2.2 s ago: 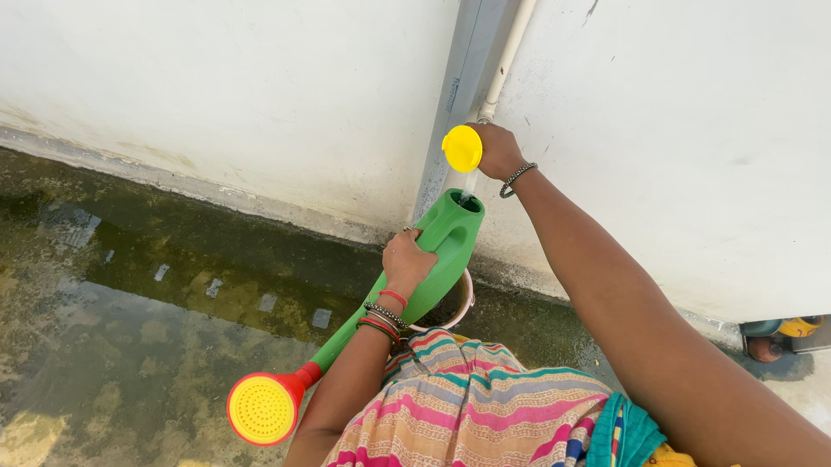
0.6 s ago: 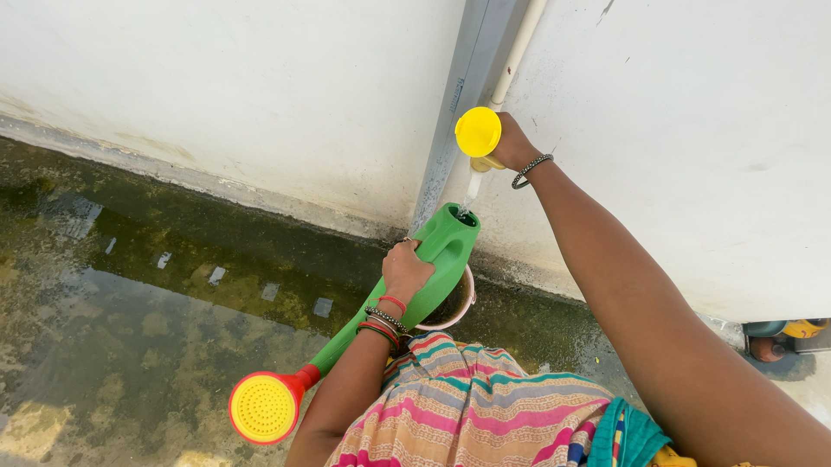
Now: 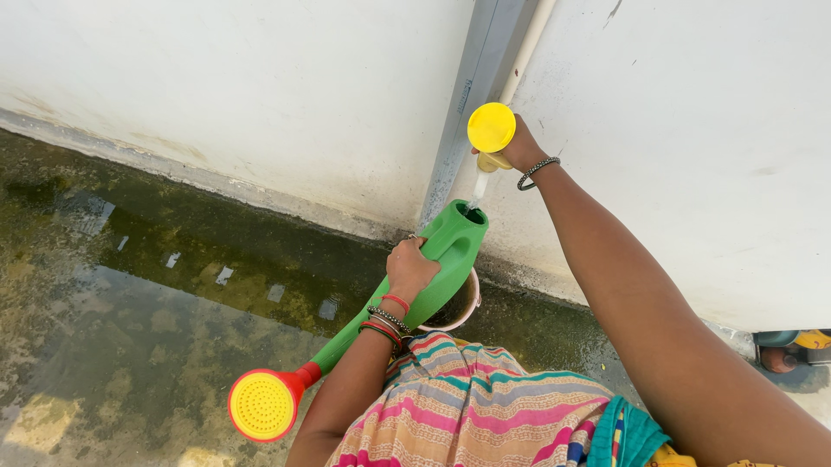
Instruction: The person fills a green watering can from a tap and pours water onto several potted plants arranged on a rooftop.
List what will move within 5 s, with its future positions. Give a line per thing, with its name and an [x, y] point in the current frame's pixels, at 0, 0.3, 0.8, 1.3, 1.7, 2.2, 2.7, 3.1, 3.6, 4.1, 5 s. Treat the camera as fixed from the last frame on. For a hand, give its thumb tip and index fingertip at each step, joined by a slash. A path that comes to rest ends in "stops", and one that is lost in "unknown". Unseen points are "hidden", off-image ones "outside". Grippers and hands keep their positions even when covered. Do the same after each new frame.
green watering can with red spout: [432, 267] [432, 269] [430, 269] [432, 266] [431, 264] [427, 268] [383, 304] [331, 360] outside outside outside
yellow watering can lid: [491, 127] [497, 122] [504, 119] [507, 119] [509, 118] [515, 119] [466, 157] [390, 284] [364, 363] outside outside
left hand: [432, 262]/[426, 244] [431, 264]/[425, 244] [431, 264]/[426, 245] [433, 262]/[428, 243] [431, 260]/[427, 240] [428, 265]/[425, 245] [383, 303]/[382, 277] [338, 370]/[334, 336] outside/[328, 439] outside outside
right hand: [477, 137]/[476, 132] [484, 128]/[481, 123] [489, 122]/[486, 118] [494, 123]/[489, 119] [494, 123]/[492, 118] [512, 125]/[524, 117] [467, 149]/[477, 135] [387, 274]/[381, 271] [373, 364]/[354, 349] outside outside

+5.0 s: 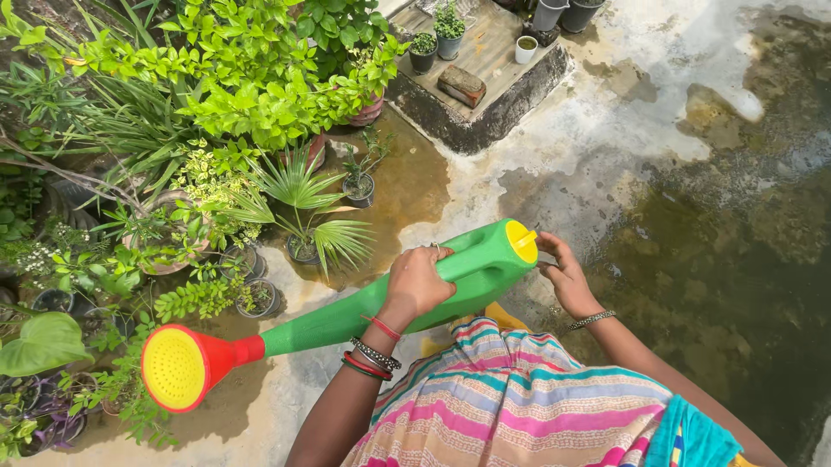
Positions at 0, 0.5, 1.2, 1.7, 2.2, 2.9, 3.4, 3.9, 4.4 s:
green watering can with red spout: [448, 283] [497, 178] [532, 39] outside outside outside outside outside outside
yellow watering can lid: [521, 241] [568, 170] [563, 19] outside outside outside outside outside outside
left hand: [450, 283]/[452, 253] [489, 158]/[501, 138] [500, 4]/outside outside outside outside outside outside outside
right hand: [538, 267]/[539, 234] [550, 206]/[542, 178] [566, 65]/[570, 66] outside outside outside outside outside outside

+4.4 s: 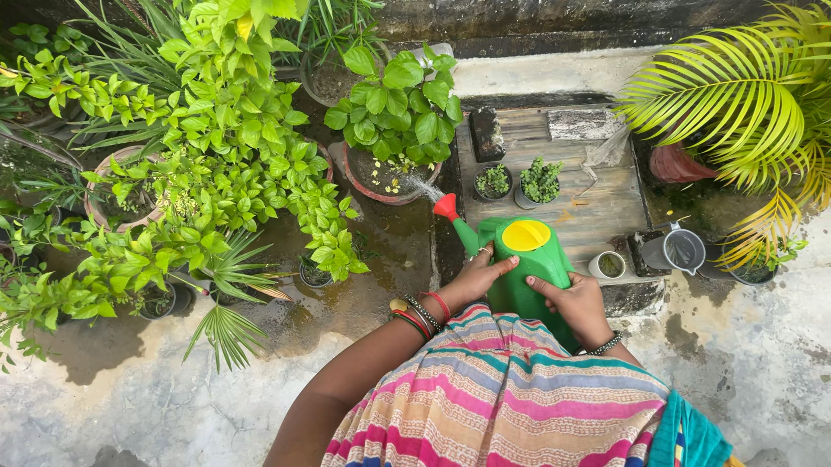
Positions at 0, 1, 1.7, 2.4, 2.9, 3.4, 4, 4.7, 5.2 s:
green watering can with red spout: [526, 272] [558, 289] [579, 308] [574, 308] [529, 270] [465, 300] [421, 341] [460, 284] [436, 208]
yellow watering can lid: [526, 235] [578, 250] [617, 274] [582, 271] [528, 235] [441, 272] [401, 306] [441, 231] [411, 153]
left hand: [514, 259]/[507, 241] [548, 291]/[538, 267] [571, 315]/[562, 288] [556, 296]/[544, 302] [506, 281]/[505, 275] [455, 314]/[447, 303] [399, 349]/[405, 333] [442, 320]/[430, 270] [436, 245]/[399, 214]
right hand: [531, 283]/[542, 289] [566, 295]/[572, 305] [594, 313]/[597, 322] [588, 318]/[597, 326] [542, 282]/[549, 287] [471, 303]/[487, 301] [425, 347]/[445, 347] [463, 291]/[486, 293] [444, 202]/[460, 203]

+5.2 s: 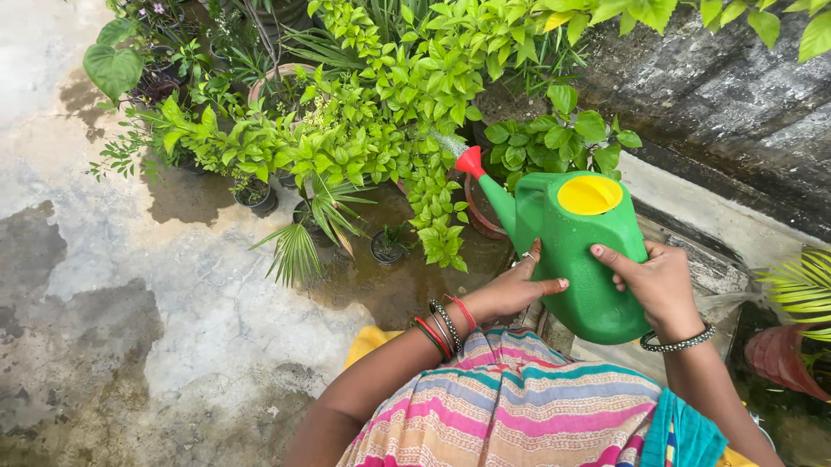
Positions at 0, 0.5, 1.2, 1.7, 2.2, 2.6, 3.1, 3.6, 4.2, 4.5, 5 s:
green watering can with red spout: [580, 253] [564, 238] [534, 230] [523, 232] [528, 235] [528, 236] [527, 230] [556, 223] [634, 105] [662, 78] [692, 65]
yellow watering can lid: [590, 195] [577, 182] [548, 170] [542, 171] [553, 172] [553, 173] [551, 165] [607, 150] [707, 12] outside outside
left hand: [564, 284]/[531, 240] [562, 285]/[521, 244] [531, 266]/[499, 234] [521, 267]/[488, 233] [523, 270]/[496, 234] [524, 272]/[497, 234] [524, 268]/[497, 228] [541, 281]/[522, 219] [612, 179]/[583, 155] [635, 147]/[608, 132] [667, 135]/[659, 123]
right hand: [598, 252]/[609, 262] [586, 236]/[595, 247] [553, 223]/[561, 235] [544, 224]/[549, 234] [552, 228]/[556, 239] [551, 228]/[555, 239] [550, 221]/[553, 231] [601, 207]/[600, 223] [747, 41]/[725, 56] [767, 20]/[743, 22] [748, 1]/[733, 15]

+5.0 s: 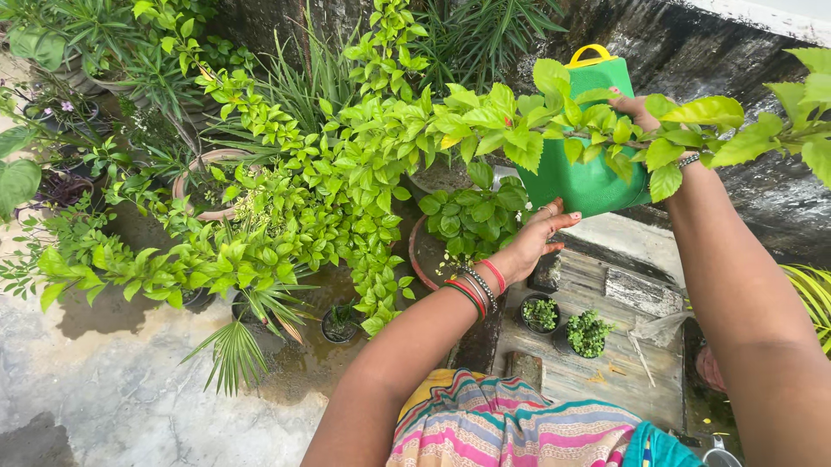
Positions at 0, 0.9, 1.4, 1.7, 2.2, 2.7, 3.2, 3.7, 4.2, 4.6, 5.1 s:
green watering can with red spout: [582, 149] [569, 174] [570, 181] [571, 180] [574, 177] [573, 166] [570, 173] [573, 173] [573, 175] [573, 180] [588, 201]
yellow watering can lid: [591, 56] [578, 87] [577, 95] [577, 94] [577, 86] [580, 75] [569, 87] [579, 85] [575, 88] [580, 93] hidden
left hand: [573, 218]/[566, 199] [587, 249]/[559, 222] [584, 261]/[560, 230] [586, 266]/[557, 229] [598, 267]/[560, 224] [591, 258]/[550, 212] [604, 272]/[561, 222] [592, 264]/[552, 218] [591, 266]/[554, 221] [593, 275]/[556, 228] [605, 311]/[569, 253]
right hand: [614, 95]/[605, 105] [604, 132]/[598, 128] [606, 145]/[604, 138] [601, 145]/[596, 139] [600, 135]/[595, 137] [629, 122]/[619, 124] [596, 134]/[591, 135] [600, 144]/[598, 133] [599, 144]/[593, 135] [608, 139]/[595, 141] [614, 169]/[616, 167]

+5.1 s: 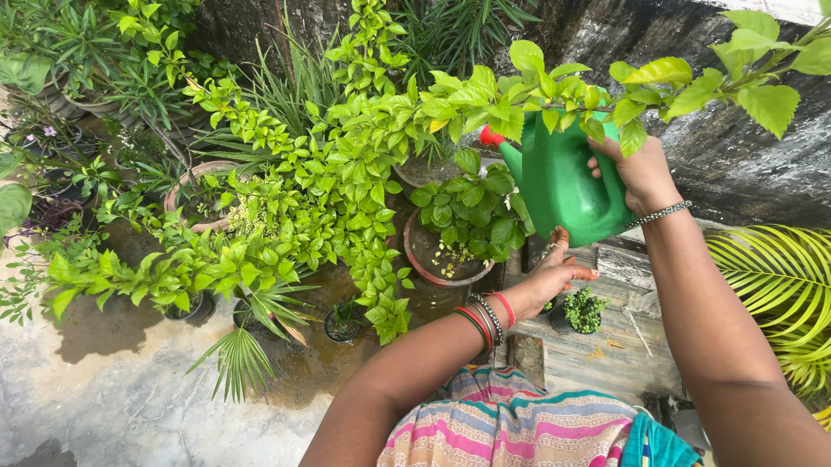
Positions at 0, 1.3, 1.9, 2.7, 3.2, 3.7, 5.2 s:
green watering can with red spout: [571, 174] [548, 323] [518, 402] [191, 423] [184, 404] [184, 402] [97, 237]
yellow watering can lid: hidden [577, 244] [528, 337] [186, 348] [174, 336] [188, 340] [108, 168]
left hand: [596, 275]/[558, 227] [555, 422]/[522, 357] [484, 450]/[471, 394] outside/[202, 449] [140, 434]/[171, 398] [169, 405]/[208, 389] [55, 320]/[113, 284]
right hand: [593, 140]/[594, 138] [596, 289]/[587, 300] [544, 413]/[543, 417] [216, 374]/[228, 381] [193, 366]/[205, 374] [180, 382]/[191, 398] [99, 202]/[108, 220]

